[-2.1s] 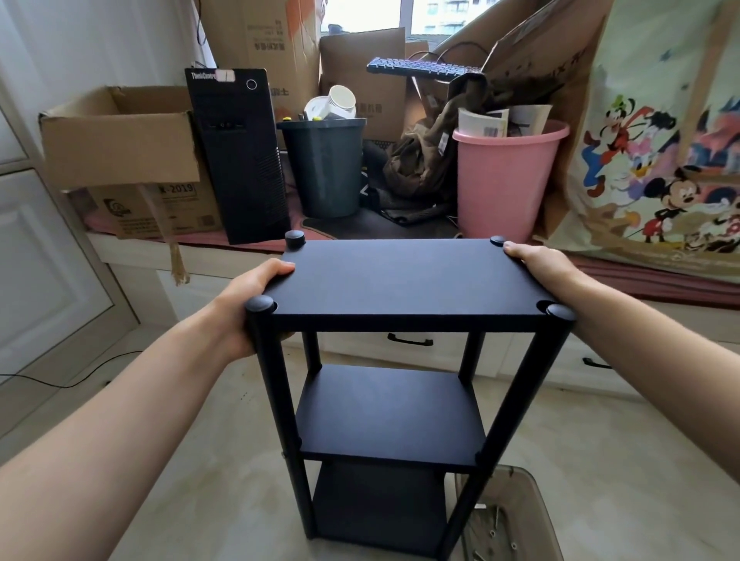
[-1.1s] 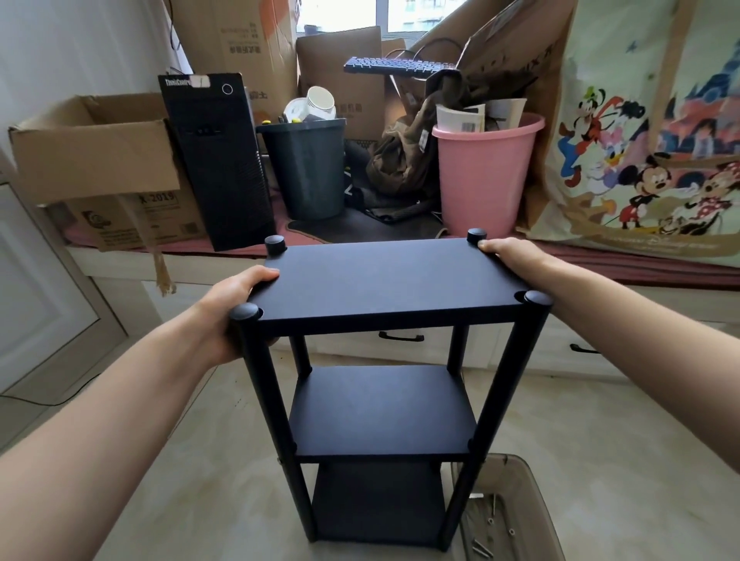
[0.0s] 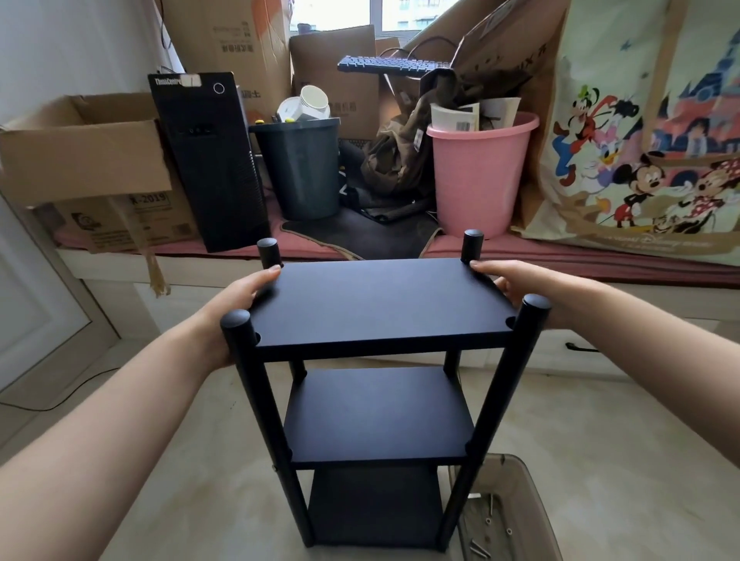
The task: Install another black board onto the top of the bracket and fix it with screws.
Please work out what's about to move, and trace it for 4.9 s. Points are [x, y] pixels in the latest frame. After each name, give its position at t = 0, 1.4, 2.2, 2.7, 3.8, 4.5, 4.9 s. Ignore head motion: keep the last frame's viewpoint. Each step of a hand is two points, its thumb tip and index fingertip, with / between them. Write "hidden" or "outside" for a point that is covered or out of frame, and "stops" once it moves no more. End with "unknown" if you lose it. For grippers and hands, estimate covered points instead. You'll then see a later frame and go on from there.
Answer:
black shelf board: [382, 301] [336, 314] [323, 322] [279, 330] [262, 329] [256, 335] [253, 338]
black four-post shelf rack: [377, 414] [346, 439] [338, 452] [309, 462] [295, 483] stops
left hand: [285, 269]/[299, 293] [304, 365]/[275, 351] [413, 446]/[352, 353] [263, 477]/[257, 363] [289, 364]/[298, 363] [279, 367]/[297, 375] [278, 368]/[287, 382]
right hand: [465, 267]/[469, 302] [438, 330]/[436, 339] [412, 337]/[396, 351] [385, 400]/[377, 366] [314, 435]/[316, 425] [294, 431]/[303, 426] [292, 429]/[310, 429]

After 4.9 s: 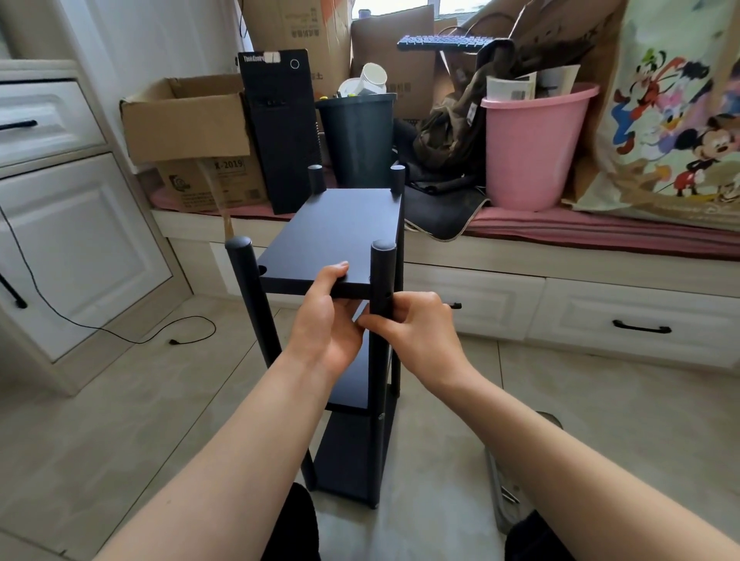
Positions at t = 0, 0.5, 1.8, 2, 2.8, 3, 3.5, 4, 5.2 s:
black shelf board: [335, 237] [347, 238] [378, 255] [379, 255] [393, 261] [398, 262] [394, 262] [371, 249] [349, 248]
black four-post shelf rack: [350, 374] [371, 375] [407, 375] [409, 376] [422, 372] [425, 369] [421, 367] [395, 376] [361, 363]
translucent gray plastic parts box: [520, 479] [520, 479] [492, 480] [480, 481] [476, 475] stops
left hand: [352, 265]/[359, 275] [368, 268]/[400, 286] [416, 280]/[421, 294] [416, 279]/[419, 293] [419, 276]/[428, 294] [422, 277]/[438, 296] [420, 279]/[438, 296] [421, 283]/[430, 289] [314, 254]/[351, 287]
right hand: [360, 315]/[372, 321] [441, 350]/[439, 334] [432, 516]/[451, 508] [416, 513]/[437, 504] [465, 505]/[465, 501] [469, 493]/[465, 485] [471, 498]/[463, 492] [447, 375]/[445, 388] [409, 254]/[408, 288]

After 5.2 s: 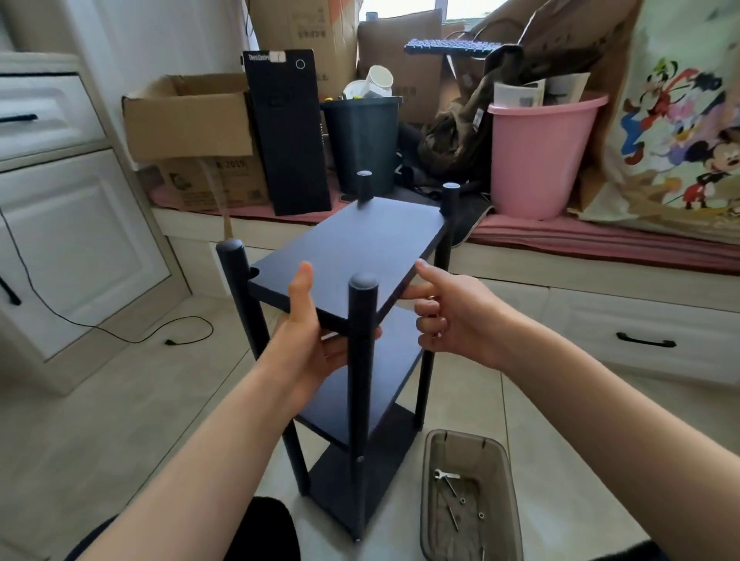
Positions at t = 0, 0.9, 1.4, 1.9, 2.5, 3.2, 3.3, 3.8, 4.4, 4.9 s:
black shelf board: [350, 254] [318, 254] [306, 271] [302, 269] [299, 277] [296, 272] [297, 271] [301, 271] [316, 268] [314, 264]
black four-post shelf rack: [361, 376] [327, 369] [342, 384] [337, 379] [336, 378] [335, 380] [334, 380] [336, 383] [324, 389] [323, 386]
left hand: [314, 261]/[352, 294] [251, 196]/[251, 184] [387, 303]/[396, 266] [376, 284]/[395, 256] [374, 294]/[396, 264] [380, 302]/[391, 267] [380, 301]/[391, 265] [401, 315]/[389, 268] [171, 252]/[222, 265] [174, 258]/[232, 275]
right hand: [413, 262]/[411, 297] [412, 276]/[418, 287] [428, 308]/[447, 325] [423, 316]/[444, 331] [416, 324]/[426, 332] [430, 232]/[453, 291] [431, 235]/[451, 288] [432, 234]/[449, 285] [447, 220]/[434, 273] [447, 218]/[429, 247]

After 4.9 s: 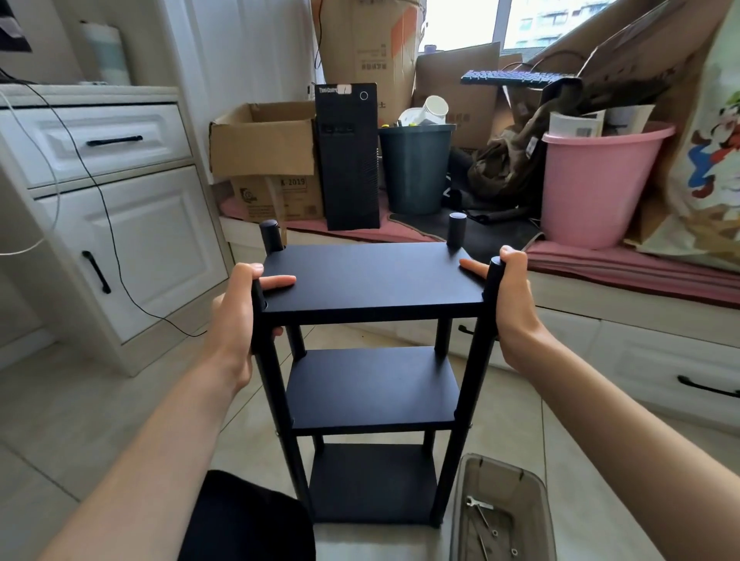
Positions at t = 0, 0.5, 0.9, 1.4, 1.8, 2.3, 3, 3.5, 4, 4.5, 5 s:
black shelf board: [372, 278] [385, 273] [390, 274] [403, 265] [436, 267] [460, 270] [460, 273] stops
black four-post shelf rack: [372, 389] [383, 384] [389, 384] [405, 375] [435, 380] [456, 397] [453, 399] stops
silver screw: hidden hidden hidden hidden [528, 341] [535, 355] [521, 355] [519, 353] [511, 350] stops
left hand: [260, 264]/[300, 282] [280, 263]/[312, 277] [292, 265]/[323, 279] [359, 293]/[373, 306] [443, 298]/[458, 304] [486, 322]/[504, 323] [490, 327]/[505, 331] stops
right hand: [498, 245]/[478, 270] [525, 230]/[502, 249] [486, 302]/[479, 289] [489, 291]/[473, 301] [514, 305]/[513, 343] [551, 370]/[537, 350] [525, 376]/[525, 351] [520, 374]/[519, 350] [504, 356]/[508, 338] [506, 347]/[513, 336] [513, 351]/[516, 342]

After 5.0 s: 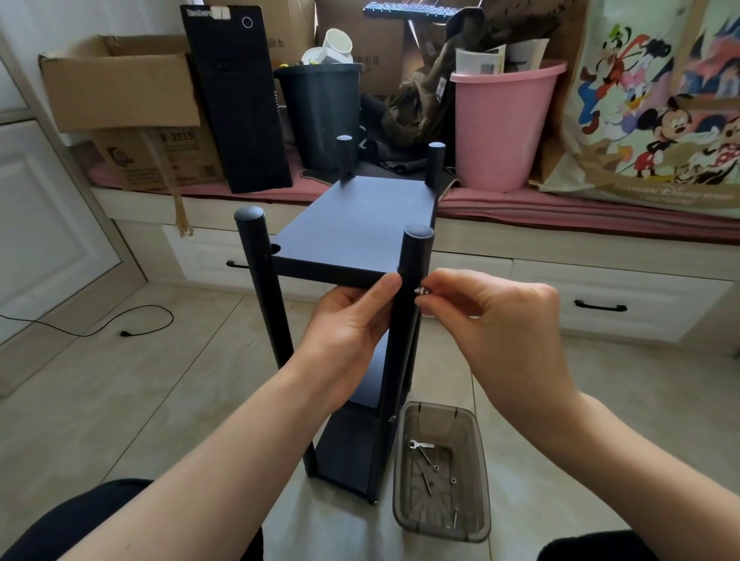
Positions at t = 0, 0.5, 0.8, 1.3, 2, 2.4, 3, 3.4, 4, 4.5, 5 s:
black four-post shelf rack: [361, 361] [361, 363] [362, 363] [361, 362] [361, 363] [359, 363] [353, 361] [356, 359] [354, 361] [350, 360] [345, 363]
left hand: [392, 276]/[413, 271] [400, 280]/[414, 274] [399, 278]/[412, 271] [399, 280]/[412, 273] [399, 280]/[413, 274] [385, 252]/[412, 260] [393, 261]/[384, 267] [391, 251]/[377, 266] [388, 252]/[374, 268] [388, 256]/[387, 254] [383, 262]/[387, 260]

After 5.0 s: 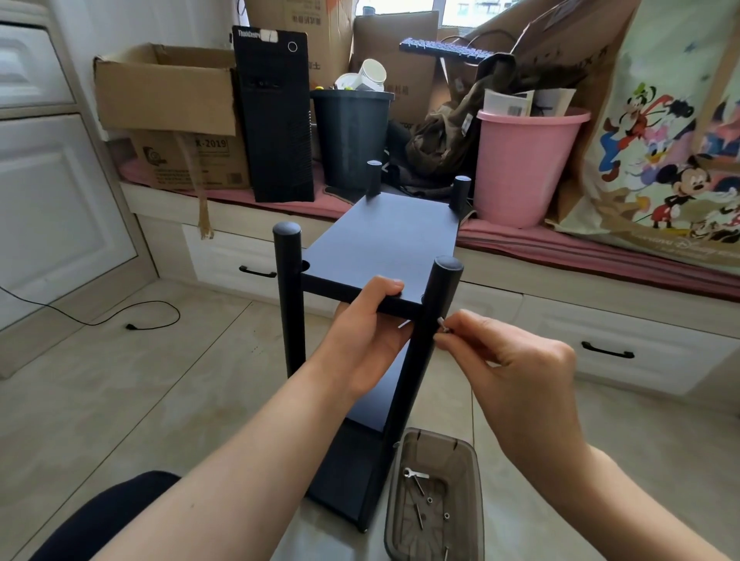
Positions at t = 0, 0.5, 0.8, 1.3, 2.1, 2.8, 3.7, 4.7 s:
black four-post shelf rack: [367, 385] [364, 388] [364, 386] [364, 386] [368, 386] [369, 388] [371, 385] [386, 388]
left hand: [411, 289]/[411, 286] [407, 288]/[400, 296] [404, 283]/[401, 289] [402, 277]/[405, 277] [408, 282]/[416, 283] [408, 286]/[414, 274] [398, 282]/[366, 294] [437, 314]/[409, 279]
right hand: [444, 338]/[450, 323] [438, 337]/[441, 321] [430, 330]/[442, 324] [427, 329]/[446, 277] [425, 329]/[419, 291] [435, 331]/[422, 292] [444, 301]/[457, 256] [452, 333]/[437, 337]

